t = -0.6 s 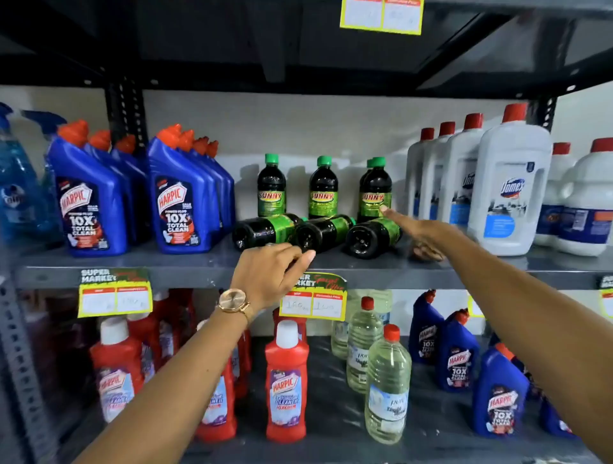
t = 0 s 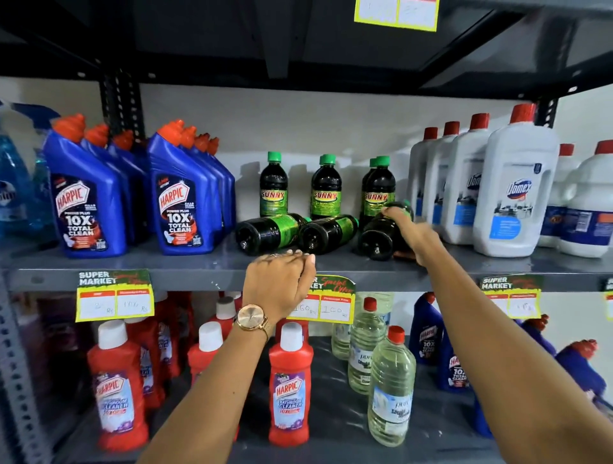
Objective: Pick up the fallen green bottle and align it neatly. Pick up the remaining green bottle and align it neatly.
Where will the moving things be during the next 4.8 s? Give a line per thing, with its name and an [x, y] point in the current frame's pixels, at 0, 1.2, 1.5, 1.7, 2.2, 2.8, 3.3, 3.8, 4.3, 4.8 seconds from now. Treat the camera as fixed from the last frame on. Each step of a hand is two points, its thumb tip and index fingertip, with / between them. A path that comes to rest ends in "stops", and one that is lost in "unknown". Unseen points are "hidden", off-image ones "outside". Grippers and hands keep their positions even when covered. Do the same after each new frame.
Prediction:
dark Sunny bottle with green cap: [384, 232] [396, 200] stops
dark Sunny bottle with green cap: [328, 233] [328, 233] [328, 233] [328, 233] [324, 235] [334, 202] stops
left hand: [307, 253]/[296, 273] [305, 255]/[300, 271] [306, 255]/[301, 271] [308, 255]/[299, 273] [280, 259]/[278, 260] [278, 258]/[277, 261] [278, 259]/[278, 262] [279, 259]/[278, 265] [278, 261]/[279, 266] [228, 265]/[225, 257]
right hand: [382, 207]/[397, 230] [369, 233]/[410, 223] [372, 235]/[402, 225] [369, 225]/[418, 216] [322, 206]/[342, 230] [318, 206]/[355, 201] [307, 230]/[347, 218] [319, 232]/[337, 224] [317, 241]/[342, 227] [284, 198]/[309, 239]

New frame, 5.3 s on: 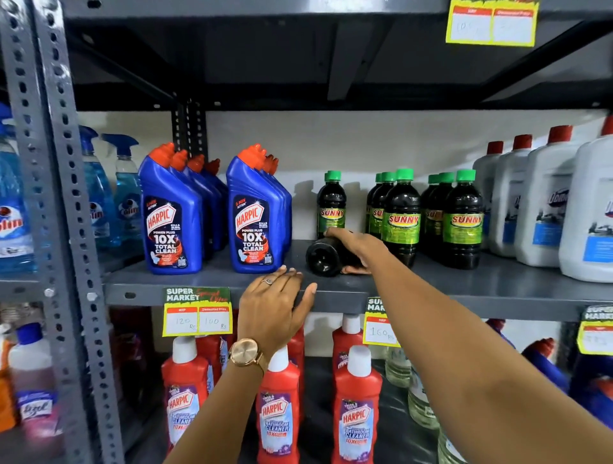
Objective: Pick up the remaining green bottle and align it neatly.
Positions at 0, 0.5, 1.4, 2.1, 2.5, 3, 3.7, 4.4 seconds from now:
dark Sunny bottle with green cap: [335, 255] [332, 219] [335, 217] [336, 217] stops
left hand: [310, 282]/[296, 276] [311, 284]/[297, 278] [311, 284]/[298, 279] [312, 284]/[301, 284] [347, 267]/[313, 235] [355, 265]/[333, 247] [356, 262]/[328, 242] [364, 263]/[326, 248]
right hand: [320, 230]/[337, 253] [317, 225]/[349, 229] [309, 249]/[348, 233] [313, 253]/[344, 239] [359, 260]/[385, 258] [382, 263]/[406, 247] stops

